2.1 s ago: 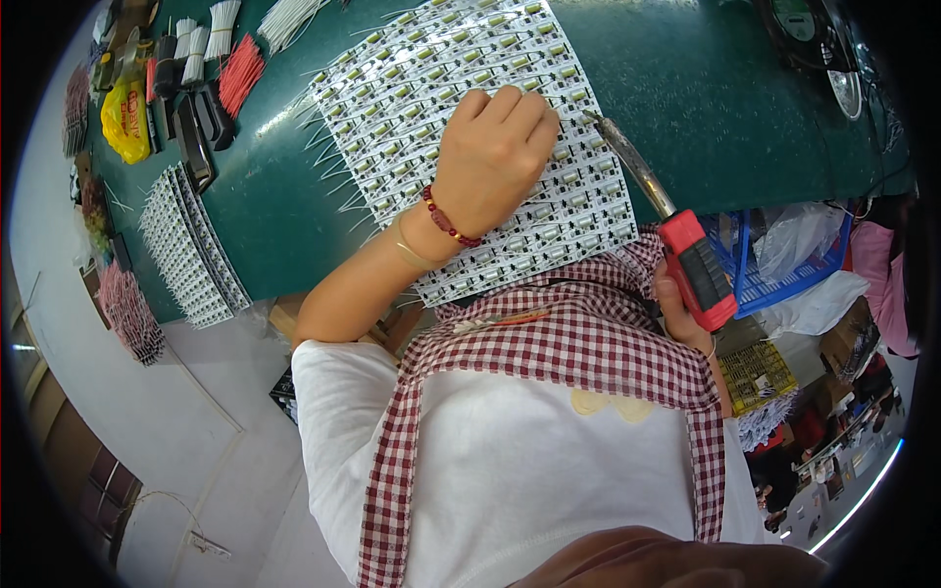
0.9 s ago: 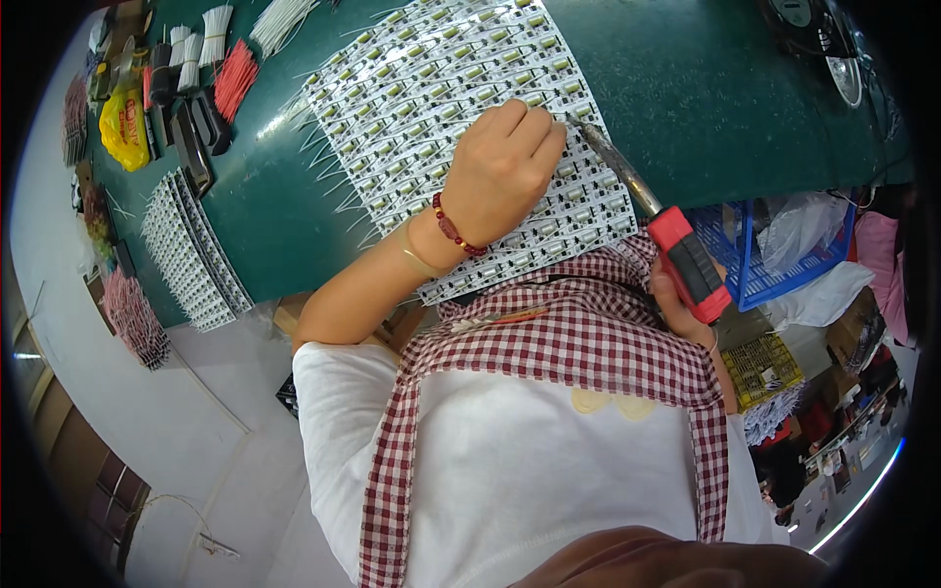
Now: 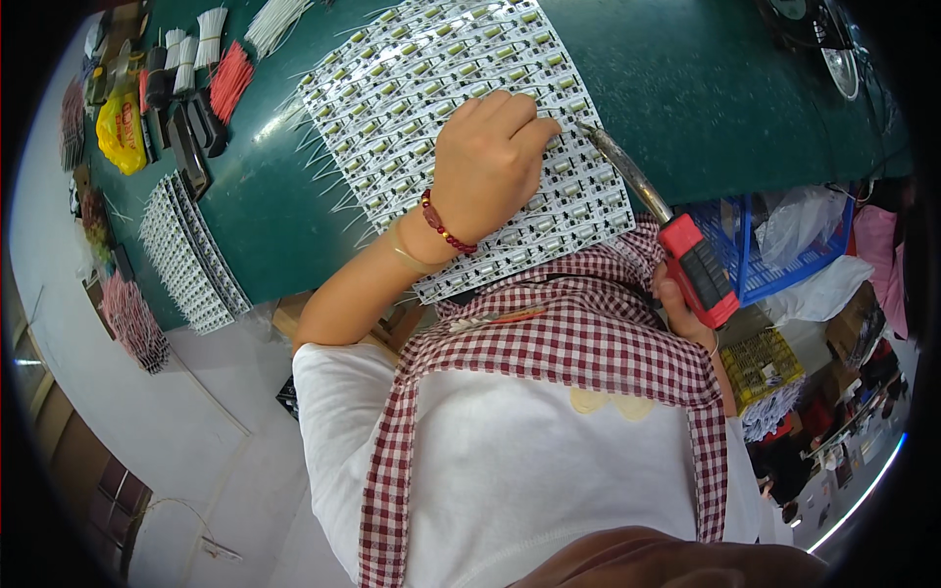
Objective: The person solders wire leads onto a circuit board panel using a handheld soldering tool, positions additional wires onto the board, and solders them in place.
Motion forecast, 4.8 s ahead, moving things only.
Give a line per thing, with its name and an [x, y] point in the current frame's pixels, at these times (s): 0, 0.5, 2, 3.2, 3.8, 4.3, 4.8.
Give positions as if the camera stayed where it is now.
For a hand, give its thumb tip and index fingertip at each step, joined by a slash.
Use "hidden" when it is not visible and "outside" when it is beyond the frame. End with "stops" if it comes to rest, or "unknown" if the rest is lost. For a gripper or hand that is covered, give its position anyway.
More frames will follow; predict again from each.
red soldering gun: [685, 251] [683, 259] [789, 207] [821, 214] [872, 343] [863, 379] [851, 414]
small bunch of short white wires: hidden hidden hidden outside [603, 161] [580, 211] [577, 216]
left hand: [538, 136]/[551, 132] [537, 140]/[555, 134] outside outside [593, 168]/[607, 166] [572, 219]/[585, 212] [566, 220]/[580, 209]
right hand: [651, 282]/[656, 271] [647, 288]/[655, 273] [774, 232]/[754, 191] [807, 235]/[793, 190] [895, 357]/[902, 301] unknown

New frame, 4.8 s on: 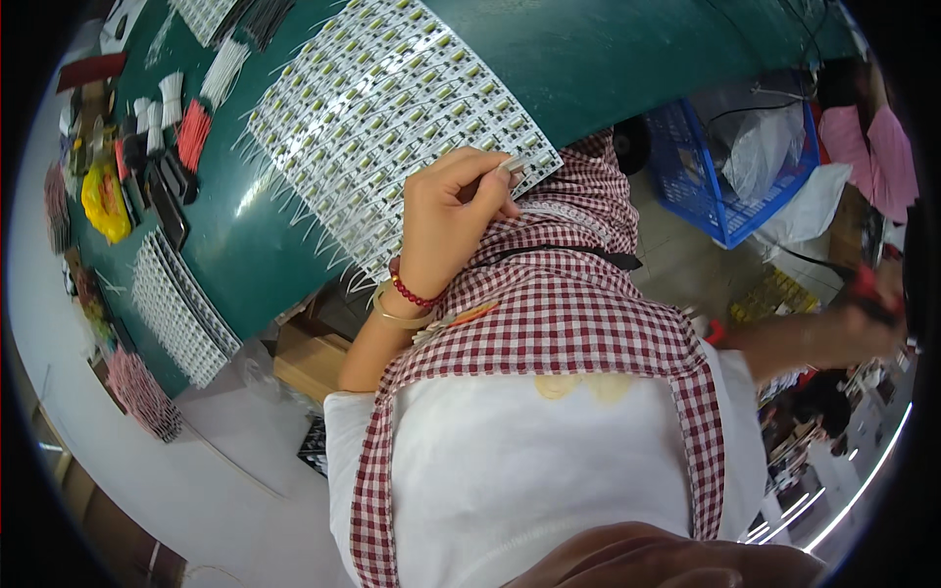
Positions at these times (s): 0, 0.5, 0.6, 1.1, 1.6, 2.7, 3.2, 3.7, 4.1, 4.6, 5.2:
red soldering gun: [876, 298] [590, 83] [574, 87] [569, 85] [566, 90] [647, 109] [647, 174] [646, 195] stops
small bunch of short white wires: [509, 166] [532, 148] [539, 146] [532, 146] [530, 147] [479, 131] hidden hidden hidden hidden hidden
left hand: [498, 171]/[512, 160] [524, 162]/[531, 155] [528, 159]/[538, 156] [521, 156]/[527, 151] [520, 155]/[520, 150] [456, 136]/[461, 123] [457, 143]/[478, 120] [458, 141]/[480, 115] [462, 137]/[478, 115] [477, 158]/[485, 129] [474, 154]/[491, 123]

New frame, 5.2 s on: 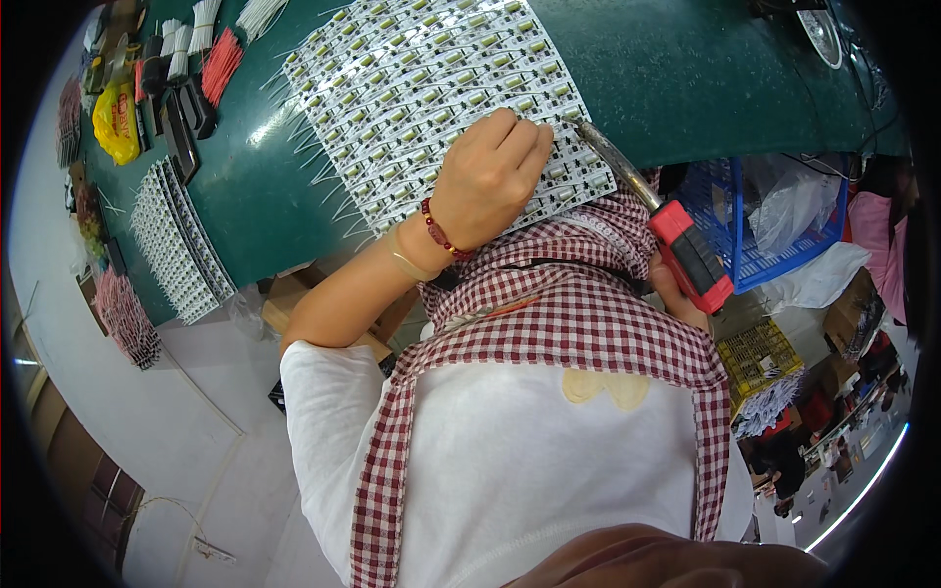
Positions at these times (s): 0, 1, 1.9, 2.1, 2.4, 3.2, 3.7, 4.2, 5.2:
red soldering gun: [679, 240] [677, 256] [686, 259] [689, 260] [678, 258] [683, 262] [680, 273] stops
left hand: [523, 156]/[550, 129] [522, 157]/[552, 138] [528, 154]/[546, 139] [524, 150]/[546, 136] [531, 171]/[560, 150] [535, 169]/[565, 149] [536, 176]/[563, 157] stops
right hand: [644, 270]/[656, 245] [642, 277]/[655, 260] [650, 279]/[655, 263] [648, 277]/[655, 265] [644, 284]/[653, 271] [650, 282]/[660, 268] [652, 280]/[659, 274] [655, 273]/[657, 266] [652, 273]/[655, 267]

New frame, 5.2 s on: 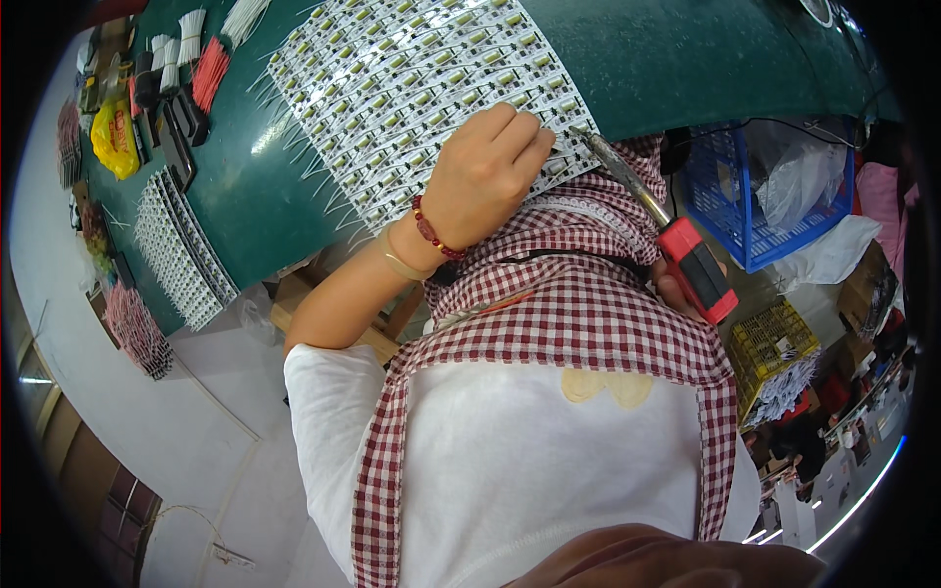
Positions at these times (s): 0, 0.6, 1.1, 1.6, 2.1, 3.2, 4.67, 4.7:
red soldering gun: [687, 256] [689, 252] [689, 258] [681, 256] [697, 254] [755, 209] [813, 141] [816, 141]
white circuit board panel with wire leads: [431, 101] [431, 101] [431, 101] [431, 101] [431, 101] [431, 101] [238, 249] [149, 258]
left hand: [528, 152]/[550, 136] [536, 173]/[550, 145] [538, 165]/[561, 145] [539, 164]/[562, 145] [538, 164]/[563, 146] outside [291, 274]/[255, 236] [199, 296]/[145, 282]
right hand: [659, 252]/[661, 246] [653, 274]/[660, 260] [656, 258]/[660, 254] [655, 266]/[660, 258] [659, 272]/[666, 260] [726, 230]/[721, 193] [791, 150]/[779, 116] [794, 152]/[782, 117]

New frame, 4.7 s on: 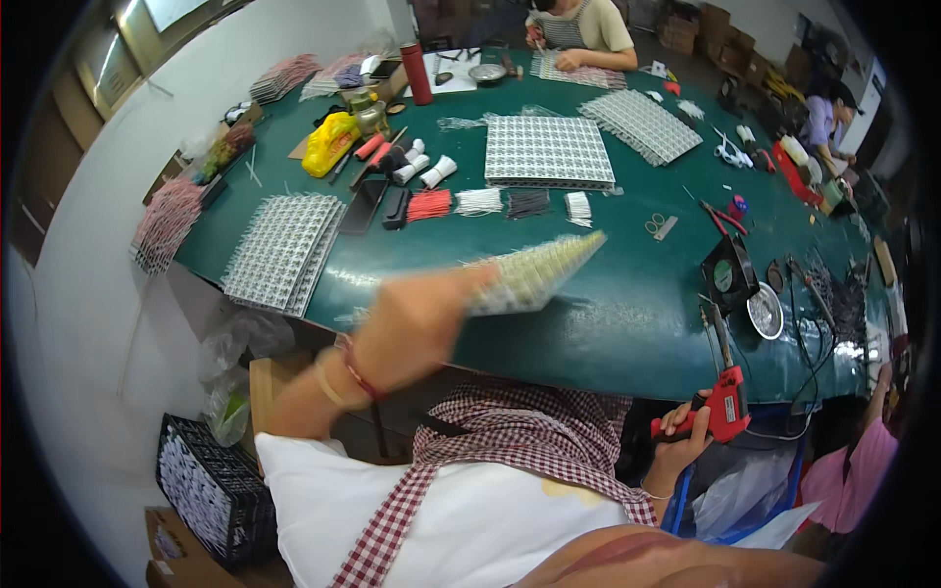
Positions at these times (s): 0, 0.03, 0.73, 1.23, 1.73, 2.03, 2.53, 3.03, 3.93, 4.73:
red soldering gun: [725, 400] [727, 399] [727, 365] [704, 349] [710, 352] [730, 395] [742, 388] [752, 400] [744, 395] [741, 375]
white circuit board panel with wire leads: [493, 282] [488, 246] [245, 218] [274, 245] stops
white circuit board panel: [547, 148] [547, 148] [547, 148] [547, 148] [547, 148] [547, 148] [559, 129] [577, 186] [580, 318] [580, 318]
left hand: [471, 314]/[496, 286] [441, 275]/[463, 245] [239, 221]/[243, 201] [260, 297]/[269, 269] [409, 203]/[412, 182] [498, 150]/[474, 153] [498, 140]/[497, 137] [488, 169]/[498, 151] [555, 238]/[554, 234] [574, 227]/[572, 220]
right hand: [707, 407]/[705, 390] [709, 407]/[706, 390] [709, 376]/[702, 356] [684, 361]/[678, 342] [696, 364]/[685, 343] [715, 405]/[706, 386] [727, 397]/[719, 377] [740, 407]/[732, 387] [730, 403]/[722, 385] [727, 387]/[717, 368]

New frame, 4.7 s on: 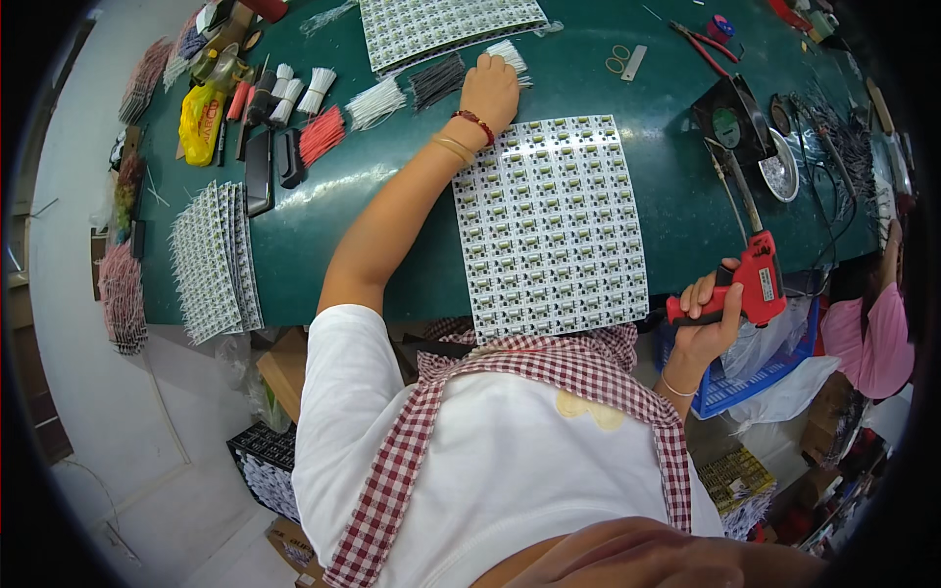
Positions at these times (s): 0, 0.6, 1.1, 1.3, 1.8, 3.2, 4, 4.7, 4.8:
red soldering gun: [756, 270] [764, 266] [704, 226] [676, 227] [669, 241] [710, 262] [607, 156] [537, 159] [536, 161]
white circuit board panel: [551, 225] [551, 225] [551, 225] [551, 225] [551, 225] [553, 206] [547, 211] stops
small bunch of short white wires: hidden [485, 74] [623, 256] [625, 267] [619, 276] hidden [446, 146] stops
left hand: [511, 86]/[506, 79] [486, 81]/[489, 88] [621, 254]/[617, 270] [621, 267]/[614, 279] [608, 276]/[603, 284] [530, 269]/[533, 265] [429, 161]/[440, 145] stops
right hand: [741, 285]/[728, 258] [751, 280]/[736, 254] [679, 249]/[688, 228] [638, 263]/[652, 236] [633, 269]/[641, 255] [685, 273]/[686, 253] [594, 192]/[588, 172] [520, 192]/[531, 199] [518, 194]/[528, 200]

